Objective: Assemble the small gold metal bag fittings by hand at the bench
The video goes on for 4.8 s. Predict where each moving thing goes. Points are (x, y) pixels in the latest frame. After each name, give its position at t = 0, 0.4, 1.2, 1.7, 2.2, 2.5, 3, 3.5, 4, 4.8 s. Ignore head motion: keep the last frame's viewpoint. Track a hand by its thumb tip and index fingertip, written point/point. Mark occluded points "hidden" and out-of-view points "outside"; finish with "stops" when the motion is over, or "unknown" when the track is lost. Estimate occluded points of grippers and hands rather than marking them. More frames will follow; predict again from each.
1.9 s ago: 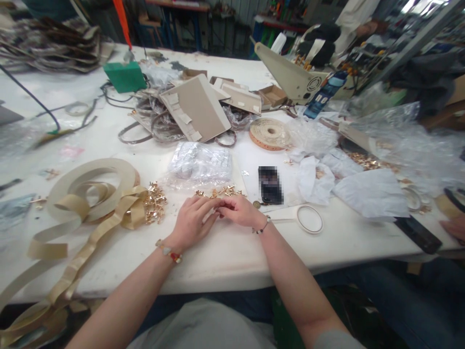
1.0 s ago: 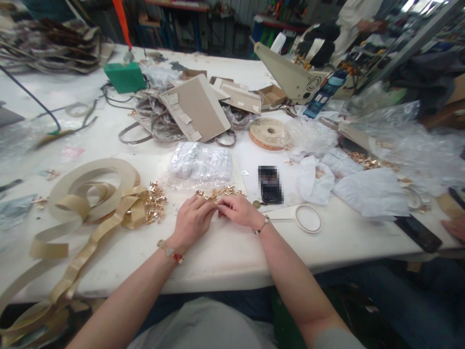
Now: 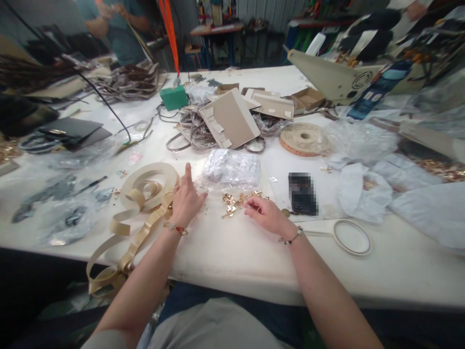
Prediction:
small gold metal fitting: hidden hidden hidden hidden (246, 204) (245, 206) (243, 205) (235, 205) (238, 202) (239, 205)
left hand: (204, 191)/(187, 163) (206, 187)/(194, 158) (201, 202)/(185, 177) (248, 214)/(258, 197) (247, 219)/(246, 202) (243, 216)/(243, 201) (236, 206)/(239, 203) (230, 202)/(234, 201) (234, 203)/(236, 195) (238, 210)/(237, 198)
right hand: (247, 210)/(247, 210) (247, 211)/(246, 211) (246, 209)/(247, 210) (243, 216)/(247, 202) (247, 208)/(248, 202) (248, 210)/(247, 204) (247, 212)/(247, 202) stops

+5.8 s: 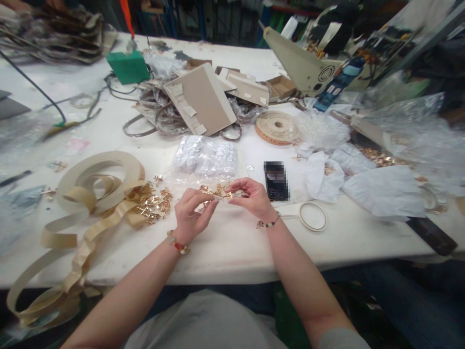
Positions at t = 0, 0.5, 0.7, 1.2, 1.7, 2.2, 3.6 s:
left hand: (215, 200)/(214, 201) (220, 199)/(218, 196) (220, 199)/(219, 195) (223, 201)/(224, 193) (221, 200)/(222, 199) stops
right hand: (226, 202)/(230, 186) (226, 201)/(230, 187) (226, 201)/(229, 188) (225, 201)/(226, 191) (222, 205)/(220, 194) (222, 206)/(222, 195) (223, 198)/(223, 197)

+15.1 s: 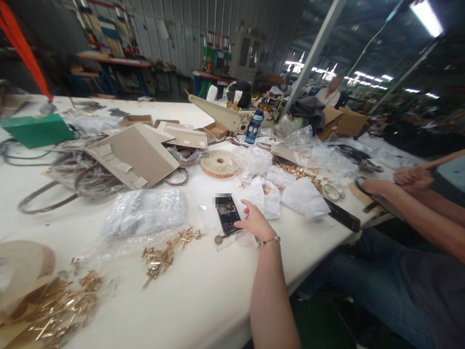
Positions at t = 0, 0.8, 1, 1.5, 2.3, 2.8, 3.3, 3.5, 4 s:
small white tape strip: (245, 210) (223, 223) (203, 227) (179, 245) (203, 220) (182, 253) (172, 254) (170, 261) (173, 254)
right hand: (240, 218)/(242, 202) (230, 198)/(223, 197) (211, 209)/(200, 209) (177, 233)/(168, 234) (200, 216)/(202, 216) (177, 253)/(181, 252) (169, 263)/(176, 264) (167, 260)/(175, 262) (168, 258)/(176, 255)

